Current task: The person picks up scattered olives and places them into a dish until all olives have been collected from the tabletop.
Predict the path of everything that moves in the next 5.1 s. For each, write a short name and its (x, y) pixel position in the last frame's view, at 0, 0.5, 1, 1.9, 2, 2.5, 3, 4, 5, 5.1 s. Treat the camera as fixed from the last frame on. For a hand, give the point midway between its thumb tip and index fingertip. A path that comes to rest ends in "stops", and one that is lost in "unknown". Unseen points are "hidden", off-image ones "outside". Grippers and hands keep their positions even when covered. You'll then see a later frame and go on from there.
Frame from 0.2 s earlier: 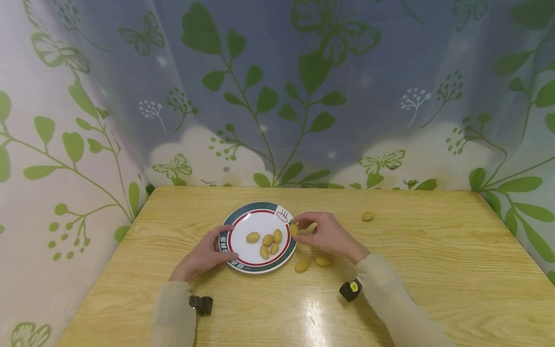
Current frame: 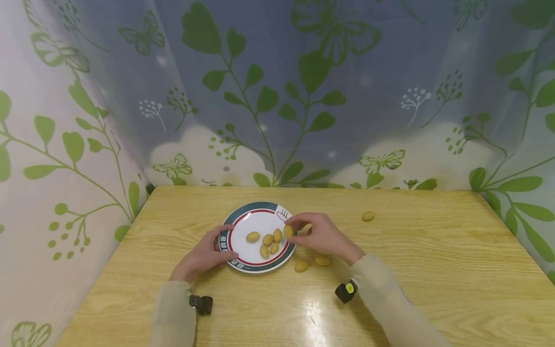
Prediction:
yellow-green olive: (289, 231) (279, 235) (270, 240) (257, 248) (257, 248) (257, 248) (256, 248) (251, 252) stops
right hand: (287, 230) (278, 235) (271, 239) (257, 246) (257, 246) (257, 246) (257, 245) (263, 241) (286, 238) (288, 238)

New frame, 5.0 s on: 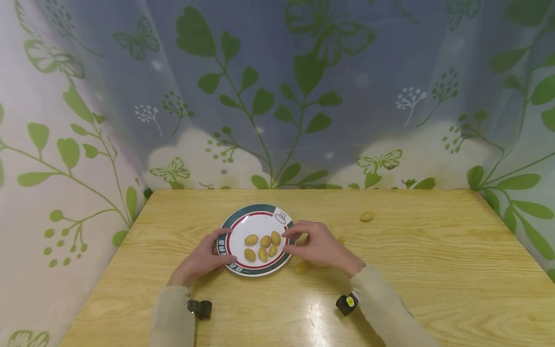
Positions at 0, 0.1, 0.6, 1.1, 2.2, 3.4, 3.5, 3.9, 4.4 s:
right hand: (284, 240) (286, 240) (296, 239) (306, 235) (329, 231) (336, 238) stops

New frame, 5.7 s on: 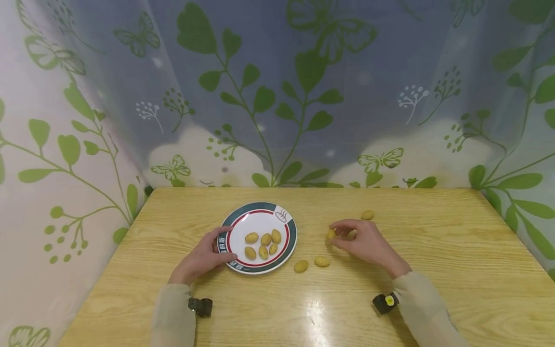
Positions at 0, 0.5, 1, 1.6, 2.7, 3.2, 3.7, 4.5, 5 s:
yellow-green olive: (330, 235) (324, 232) (314, 229) (297, 226) (271, 219) (262, 218) (253, 220) (245, 229) (236, 235)
right hand: (328, 232) (321, 229) (312, 227) (295, 225) (271, 219) (263, 218) (254, 220) stops

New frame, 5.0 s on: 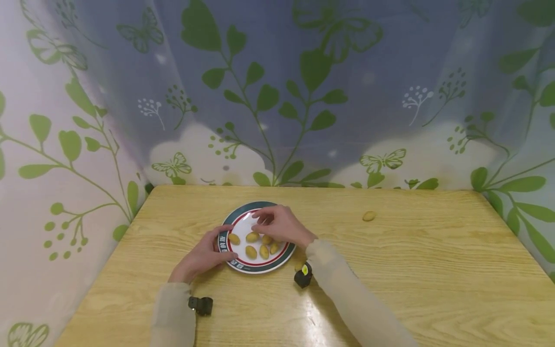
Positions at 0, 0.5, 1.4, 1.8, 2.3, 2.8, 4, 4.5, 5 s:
right hand: (254, 222) (261, 219) (284, 216) (293, 218) (302, 225) (310, 233) (325, 253) (325, 256) (324, 258)

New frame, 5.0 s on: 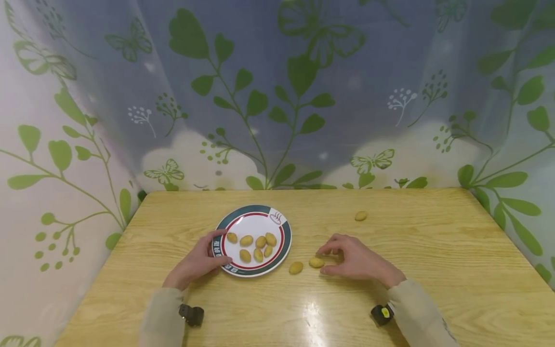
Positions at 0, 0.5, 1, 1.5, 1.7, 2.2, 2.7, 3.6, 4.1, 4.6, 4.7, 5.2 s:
yellow-green olive: (316, 262) (316, 262) (317, 261) (320, 254) (323, 249) (321, 240) (316, 233) (301, 228) (289, 227) (278, 225) (275, 225) (267, 225)
right hand: (317, 259) (316, 259) (317, 258) (322, 250) (322, 246) (320, 238) (314, 232) (301, 227) (289, 226) (280, 225) (277, 225) (269, 226)

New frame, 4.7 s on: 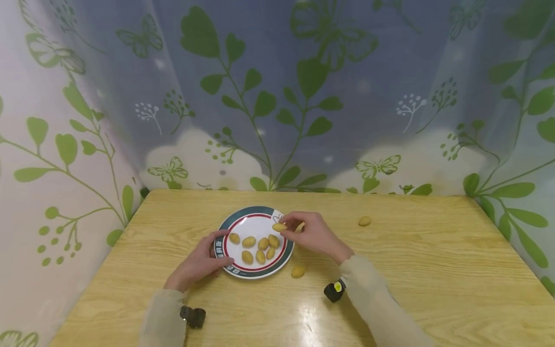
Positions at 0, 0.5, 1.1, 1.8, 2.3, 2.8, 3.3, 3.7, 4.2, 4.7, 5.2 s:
yellow-green olive: (279, 227) (270, 227) (262, 228) (256, 229) (257, 231) (257, 232) (261, 236) stops
right hand: (280, 227) (272, 227) (263, 228) (258, 229) (257, 230) (258, 230) (259, 229) (264, 226) (272, 228) (280, 234) (290, 240)

